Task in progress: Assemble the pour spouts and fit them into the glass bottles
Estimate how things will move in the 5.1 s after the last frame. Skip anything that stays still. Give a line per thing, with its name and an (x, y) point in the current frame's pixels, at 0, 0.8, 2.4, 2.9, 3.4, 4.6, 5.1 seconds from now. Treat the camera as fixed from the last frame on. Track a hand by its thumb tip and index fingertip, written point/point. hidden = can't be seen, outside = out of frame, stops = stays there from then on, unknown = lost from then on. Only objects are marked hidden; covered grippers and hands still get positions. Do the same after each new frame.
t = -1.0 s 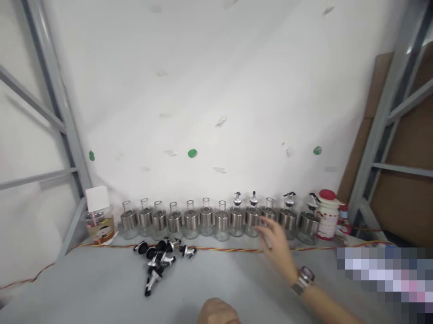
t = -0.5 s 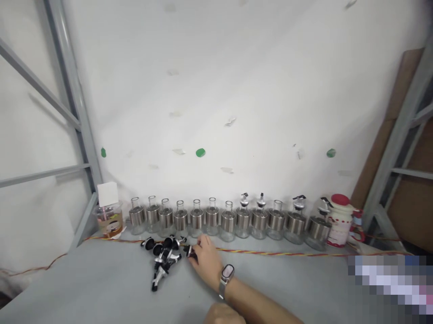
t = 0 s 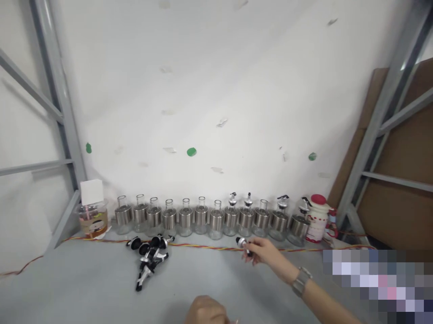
black and silver pour spout: (244, 244) (266, 194) (267, 193) (266, 195) (265, 199) (265, 203) (265, 204)
left hand: (232, 322)/outside (222, 298)/(218, 320) (221, 295)/(218, 319) unknown
right hand: (242, 243)/(245, 251) (263, 194)/(266, 195) (259, 198)/(256, 192) (262, 206)/(257, 192) (261, 206)/(256, 199) (263, 206)/(263, 202) (263, 207)/(264, 201)

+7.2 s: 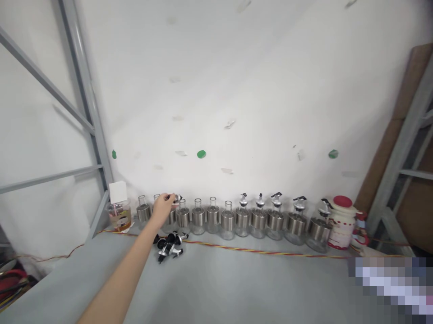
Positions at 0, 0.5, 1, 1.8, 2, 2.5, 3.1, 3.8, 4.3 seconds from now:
black and silver pour spout: (163, 255) (163, 255) (163, 255) (163, 255) (163, 255) (163, 255) (164, 253) (188, 215) (198, 194)
black and silver pour spout: (176, 251) (176, 251) (176, 251) (176, 251) (176, 251) (176, 251) (175, 252) (215, 268) (206, 288)
left hand: (176, 194)/(176, 198) (185, 192)/(186, 187) (187, 204)/(188, 194) (187, 202)/(185, 187) (188, 201)/(185, 189) (184, 202)/(177, 188) (162, 261)/(170, 250) (194, 220)/(192, 212) (201, 195)/(199, 194)

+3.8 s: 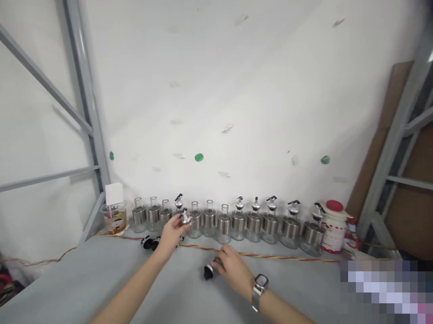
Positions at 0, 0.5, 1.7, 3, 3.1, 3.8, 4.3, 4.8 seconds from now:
black and silver pour spout: (185, 218) (195, 197) (193, 200) stops
black and silver pour spout: (210, 271) (200, 292) (199, 300) (233, 198) (227, 198) (224, 204) stops
black and silver pour spout: hidden hidden hidden (178, 241) (178, 241) (178, 241) (178, 241) (183, 249)
left hand: (190, 222)/(188, 214) (198, 198)/(196, 197) (199, 208)/(196, 197) (169, 241)/(167, 231) (169, 249)/(166, 236) (168, 242)/(161, 237) (160, 248)/(163, 242) (161, 250)/(162, 247)
right hand: (214, 262)/(215, 261) (211, 283)/(201, 265) (193, 320)/(195, 290) (230, 202)/(226, 197) (226, 200)/(222, 197) (223, 210)/(220, 204) (224, 211)/(218, 203) (184, 256)/(185, 244)

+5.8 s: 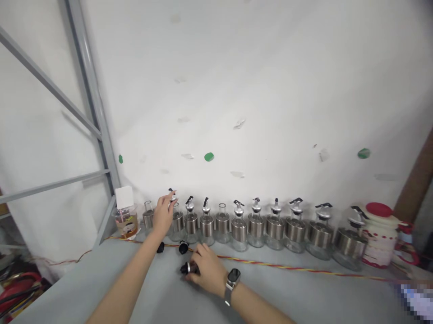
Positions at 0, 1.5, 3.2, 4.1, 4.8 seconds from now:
black and silver pour spout: (189, 268) (222, 198) (222, 202) stops
black and silver pour spout: (160, 248) hidden (161, 246) (136, 209) (146, 198)
black and silver pour spout: (183, 248) (183, 248) (183, 248) (181, 251) (195, 249)
left hand: (175, 201)/(173, 191) (178, 209)/(179, 204) (167, 247)/(167, 243) (144, 208)/(142, 204) (151, 204)/(151, 196)
right hand: (186, 277)/(191, 267) (223, 196)/(224, 198) (220, 212)/(218, 204) (179, 260)/(180, 245) (187, 264)/(185, 262)

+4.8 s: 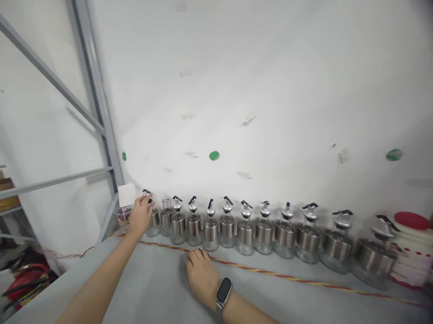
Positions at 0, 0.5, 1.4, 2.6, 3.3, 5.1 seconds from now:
black and silver pour spout: (197, 253) (207, 252) (209, 256) (209, 269) (193, 263) (167, 197)
left hand: (153, 203)/(153, 195) (155, 204)/(155, 198) (156, 204)/(155, 199) (208, 283)/(212, 265) (196, 263)/(194, 254) (171, 205)/(171, 197)
right hand: (188, 268)/(186, 266) (199, 275)/(195, 273) (210, 272)/(199, 263) (223, 276)/(218, 257) (223, 287)/(218, 262) unknown

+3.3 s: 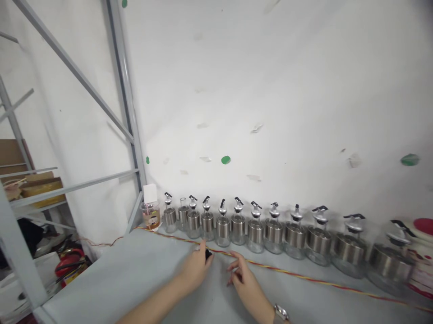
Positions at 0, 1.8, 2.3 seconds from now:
black and silver pour spout: (207, 255) (184, 196) (182, 199)
left hand: (211, 255)/(208, 248) (187, 204)/(187, 196) (185, 206)/(187, 199)

